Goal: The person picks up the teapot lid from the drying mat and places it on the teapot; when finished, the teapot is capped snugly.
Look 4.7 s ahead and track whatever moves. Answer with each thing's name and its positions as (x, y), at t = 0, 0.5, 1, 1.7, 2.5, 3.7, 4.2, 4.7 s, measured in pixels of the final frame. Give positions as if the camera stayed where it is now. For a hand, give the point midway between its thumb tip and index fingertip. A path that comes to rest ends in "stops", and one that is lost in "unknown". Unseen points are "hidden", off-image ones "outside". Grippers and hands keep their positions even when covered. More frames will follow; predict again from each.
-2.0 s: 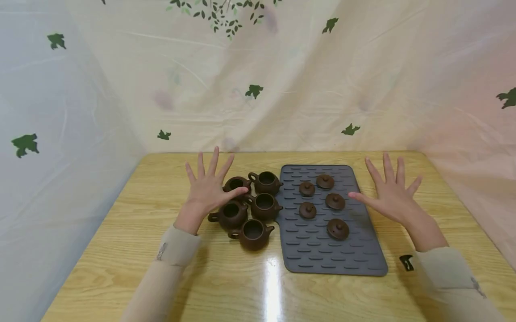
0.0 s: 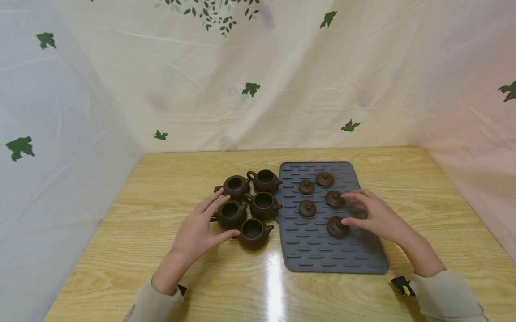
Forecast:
brown clay teapot lid: (338, 227) (338, 227) (337, 227) (332, 226) (306, 224) (264, 224) (255, 229) (253, 229)
left hand: (235, 213) (237, 221) (239, 228) (241, 233) stops
right hand: (341, 209) (339, 218) (339, 225) (333, 224) (306, 222) (264, 222) (255, 224) (252, 227)

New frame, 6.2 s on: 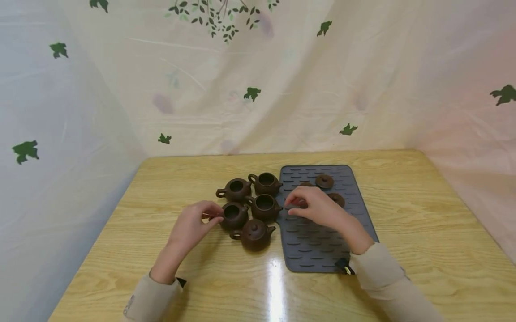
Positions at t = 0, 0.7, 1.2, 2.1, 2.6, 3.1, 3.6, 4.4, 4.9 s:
brown clay teapot lid: (306, 209) (306, 209) (308, 212) (301, 206) (291, 204) (273, 203) (254, 204) (229, 210) (229, 213)
right hand: (288, 209) (306, 207) (310, 211) (302, 206) (292, 203) (275, 201) (256, 202) (230, 206) (229, 209)

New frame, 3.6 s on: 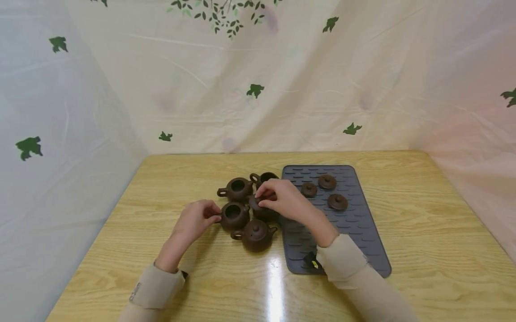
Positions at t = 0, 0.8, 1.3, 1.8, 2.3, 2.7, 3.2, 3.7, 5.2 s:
brown clay teapot lid: (256, 203) (231, 209) stops
left hand: (221, 216) (221, 215) (220, 214) (221, 212) (221, 200) (223, 192) (226, 186) (228, 185) (231, 189)
right hand: (258, 201) (231, 205) (231, 208) (232, 206) (240, 197) (254, 190) (272, 183) (286, 178) (309, 183)

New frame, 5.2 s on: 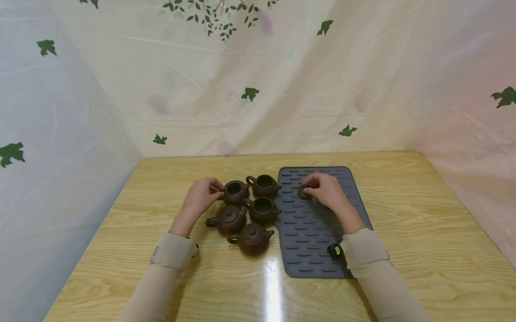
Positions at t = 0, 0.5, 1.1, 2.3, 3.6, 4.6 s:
brown clay teapot lid: (305, 191) (305, 192) (300, 190) (277, 183) (234, 187) (232, 188)
right hand: (304, 186) (306, 189) (302, 188) (278, 181) (236, 184) (235, 185)

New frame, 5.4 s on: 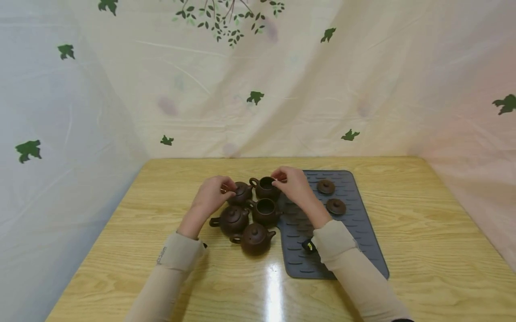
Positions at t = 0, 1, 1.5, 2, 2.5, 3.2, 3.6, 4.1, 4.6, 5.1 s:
brown clay teapot lid: (336, 207) (336, 207) (336, 207) (335, 206) (335, 207) (324, 206) (312, 204) (297, 202) (282, 200) (271, 200)
left hand: (237, 192) (252, 200) stops
right hand: (272, 180) (314, 188) (327, 193) (333, 201) (336, 205) (325, 204) (314, 201) (299, 199) (284, 198) (272, 198)

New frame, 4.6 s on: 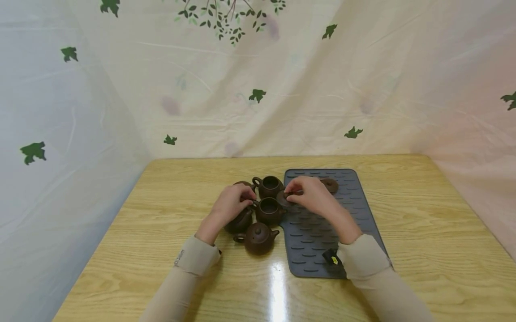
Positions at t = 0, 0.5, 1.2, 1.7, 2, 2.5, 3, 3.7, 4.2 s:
brown clay teapot lid: (285, 199) (274, 199) (268, 204) stops
left hand: (255, 201) (255, 200) (255, 199) (256, 195) (257, 191) (259, 186) (260, 183) (259, 181) unknown
right hand: (287, 196) (275, 197) (268, 202) (271, 200) (280, 194) (299, 185) (318, 180) (330, 183) unknown

